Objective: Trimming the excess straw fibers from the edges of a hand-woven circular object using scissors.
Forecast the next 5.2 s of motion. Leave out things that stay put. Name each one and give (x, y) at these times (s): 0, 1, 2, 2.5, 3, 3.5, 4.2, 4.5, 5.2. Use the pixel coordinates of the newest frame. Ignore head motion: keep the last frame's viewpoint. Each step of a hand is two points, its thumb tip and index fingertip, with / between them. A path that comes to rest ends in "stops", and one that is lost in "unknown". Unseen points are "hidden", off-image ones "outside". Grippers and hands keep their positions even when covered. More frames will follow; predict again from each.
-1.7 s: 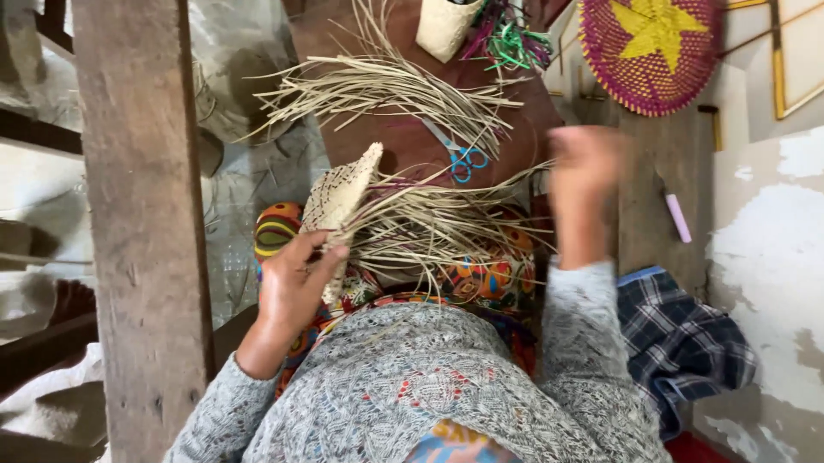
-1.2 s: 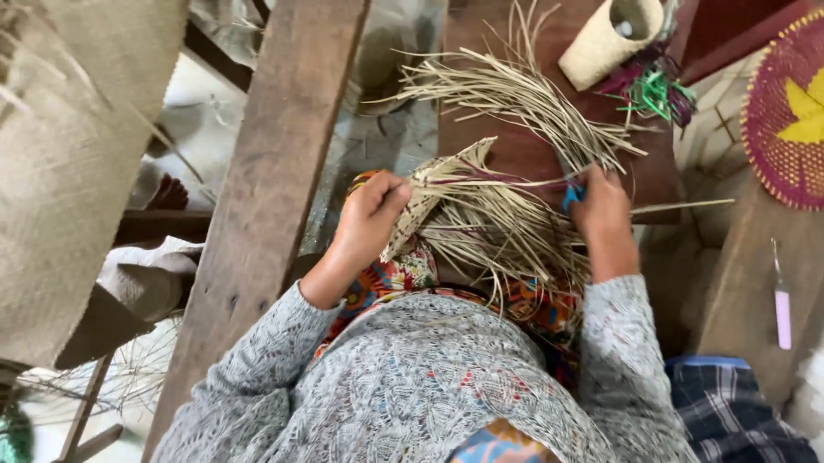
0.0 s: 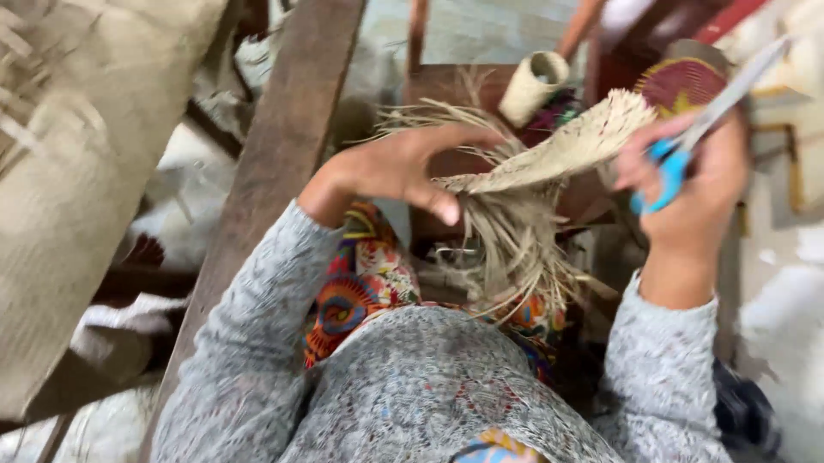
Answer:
round woven straw piece with long loose fibers: (556, 152) (553, 156) (504, 181) (523, 189) (529, 190) (531, 175) (532, 119) (536, 144) (502, 191)
blue-handled scissors: (689, 139) (647, 132) (589, 208) (617, 220) (627, 218) (643, 200) (612, 181) (618, 191) (549, 212)
left hand: (454, 220)/(500, 137) (496, 157)/(500, 150) (476, 141)/(471, 126) (504, 150)/(503, 132) (501, 146)/(508, 123) (501, 137)/(504, 119) (457, 113)/(463, 104) (442, 135)/(459, 113) (519, 191)/(527, 157)
right hand: (638, 140)/(663, 136) (614, 168)/(614, 142) (548, 228)/(557, 208) (568, 244)/(576, 230) (580, 238)/(588, 228) (592, 217)/(604, 209) (567, 199)/(595, 178) (573, 201)/(598, 196) (523, 221)/(536, 200)

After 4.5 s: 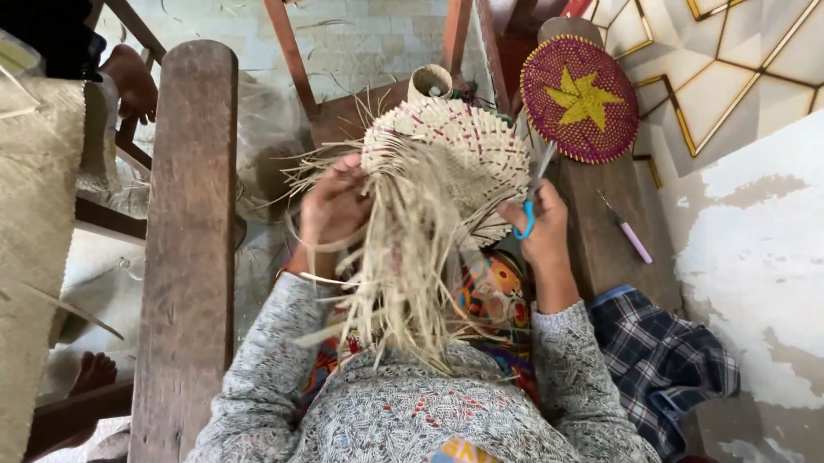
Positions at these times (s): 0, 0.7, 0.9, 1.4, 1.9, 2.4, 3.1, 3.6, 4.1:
round woven straw piece with long loose fibers: (445, 165) (430, 217) (418, 213) (432, 233) (434, 235) (436, 237) (443, 247) (451, 236) (452, 241)
blue-handled scissors: (530, 195) (482, 226) (481, 232) (494, 247) (491, 259) (487, 273) (503, 262) (506, 267) (511, 307)
left hand: (351, 183)/(362, 156) (440, 220)/(439, 182) (457, 269)/(455, 223) (296, 242)/(316, 236) (429, 195)/(446, 184) (468, 269)/(478, 240) (377, 185)/(358, 170) (466, 258)/(469, 259) (482, 280)/(481, 275)
right hand: (499, 208)/(521, 196) (462, 236)/(469, 211) (459, 248)/(470, 225) (469, 261)/(478, 236) (473, 270)/(496, 262) (465, 284)/(478, 276) (485, 274)/(500, 271) (486, 278)/(496, 272) (504, 317)/(494, 309)

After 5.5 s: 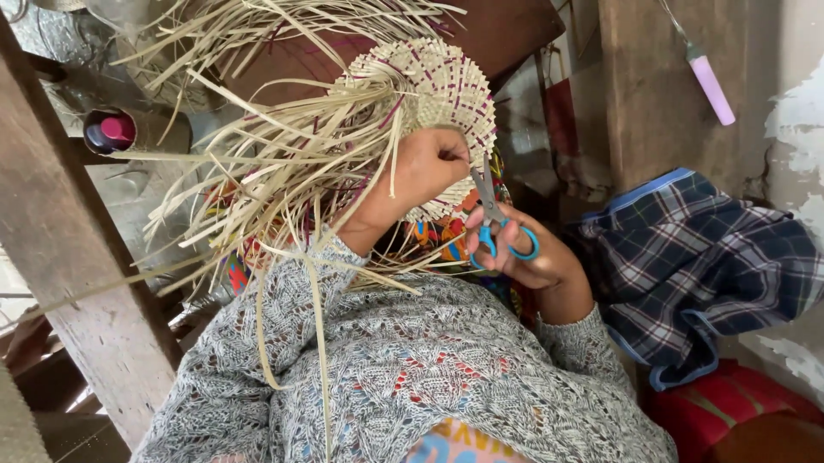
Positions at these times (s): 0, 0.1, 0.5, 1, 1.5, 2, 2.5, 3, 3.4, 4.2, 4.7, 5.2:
blue-handled scissors: (492, 212) (491, 211) (495, 202) (496, 196) (494, 196) (494, 197) (497, 214) (493, 215) (498, 214) (488, 202) (494, 209) (495, 222)
left hand: (470, 164)/(473, 159) (470, 162)/(471, 159) (467, 162)/(465, 166) (464, 161)/(462, 167) (463, 162)/(461, 168) (466, 163)/(462, 167) (458, 151)/(453, 155) (470, 167)/(465, 162) (460, 154)/(455, 150) (460, 158)/(458, 163) (457, 142)/(453, 147) (460, 161)/(454, 162)
right hand: (509, 224)/(468, 217) (504, 223)/(466, 216) (510, 219)/(474, 215) (509, 211)/(479, 212) (505, 209)/(477, 214) (490, 211)/(478, 216) (507, 229)/(483, 238) (506, 224)/(480, 237) (516, 221)/(485, 237) (495, 213)/(473, 222) (499, 219)/(478, 229) (507, 237)/(481, 245)

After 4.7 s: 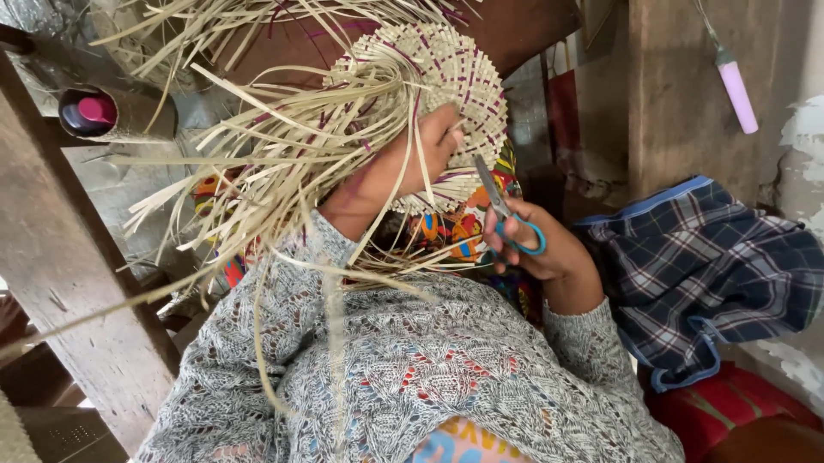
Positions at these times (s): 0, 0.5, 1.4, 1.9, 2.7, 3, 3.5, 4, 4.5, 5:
left hand: (463, 137)/(458, 141) (467, 158)/(460, 159) (473, 162)/(455, 166) (475, 150)/(463, 150) (477, 146)/(461, 146) (477, 150)/(460, 150) (478, 166)/(469, 161) (468, 168)/(465, 172) (468, 172)/(462, 170) (474, 160)/(469, 167)
right hand: (506, 221)/(483, 227) (515, 239)/(486, 244) (503, 224)/(476, 229) (512, 229)/(482, 233) (531, 221)/(493, 240) (528, 224)/(492, 243) (524, 221)/(488, 241) (523, 233)/(491, 246) (519, 234)/(489, 243) (524, 222)/(484, 235)

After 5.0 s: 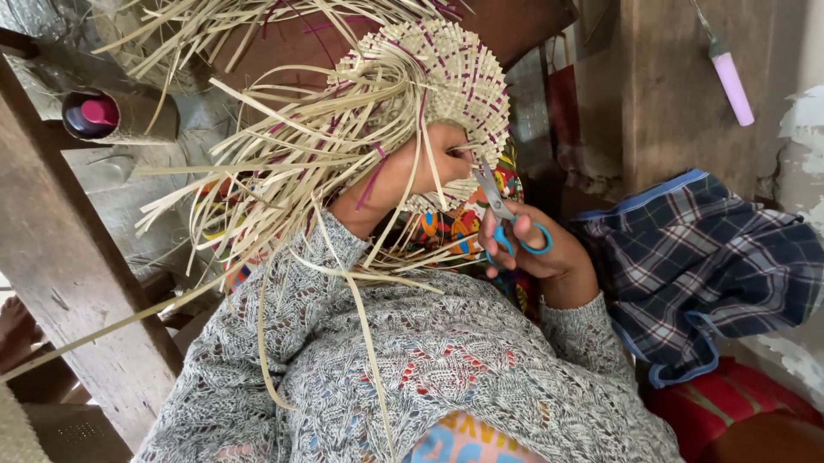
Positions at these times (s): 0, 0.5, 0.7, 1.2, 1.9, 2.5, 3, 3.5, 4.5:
blue-handled scissors: (500, 210) (497, 203) (495, 202) (494, 200) (525, 187) (508, 179) (511, 227) (498, 203) (504, 228)
left hand: (472, 158)/(467, 164) (476, 168)/(469, 171) (479, 167)/(471, 171) (479, 168)/(472, 171) (474, 144)/(472, 145) (479, 164)/(475, 163) (479, 161)/(480, 159) (481, 164)/(484, 157) (443, 175)/(451, 168)
right hand: (523, 219)/(483, 233) (515, 213)/(480, 224) (508, 211)/(476, 222) (500, 214)/(478, 220) (482, 193)/(506, 186) (480, 183)/(505, 168) (513, 251)/(489, 242) (503, 216)/(480, 218) (507, 247)/(490, 249)

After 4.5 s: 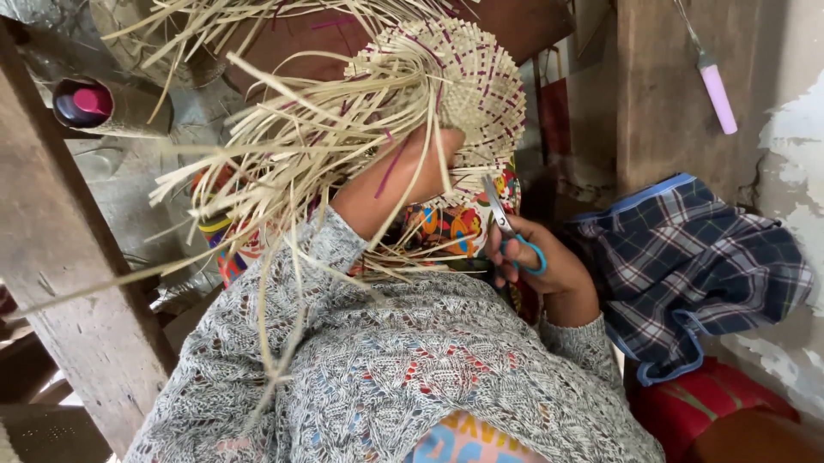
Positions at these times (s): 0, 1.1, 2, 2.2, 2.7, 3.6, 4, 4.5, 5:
round woven straw piece with long loose fibers: (444, 104) (445, 103) (445, 103) (445, 103) (445, 105) (446, 102) (449, 103) (445, 91) (469, 100)
blue-handled scissors: (503, 225) (504, 220) (496, 201) (499, 206) (506, 223) (491, 206) (493, 209) (511, 175) (533, 178)
left hand: (445, 173)/(452, 166) (475, 160)/(466, 162) (475, 163)/(470, 166) (478, 162)/(472, 166) (474, 168)/(466, 168) (477, 176)/(474, 174) (486, 174)/(485, 171) (485, 132)/(474, 139) (478, 167)/(469, 164)
right hand: (506, 243)/(488, 246) (514, 240)/(485, 241) (503, 212)/(479, 220) (498, 215)/(482, 221) (503, 240)/(488, 242) (499, 219)/(473, 225) (489, 221)/(482, 227) (479, 181)/(496, 172) (504, 188)/(509, 182)

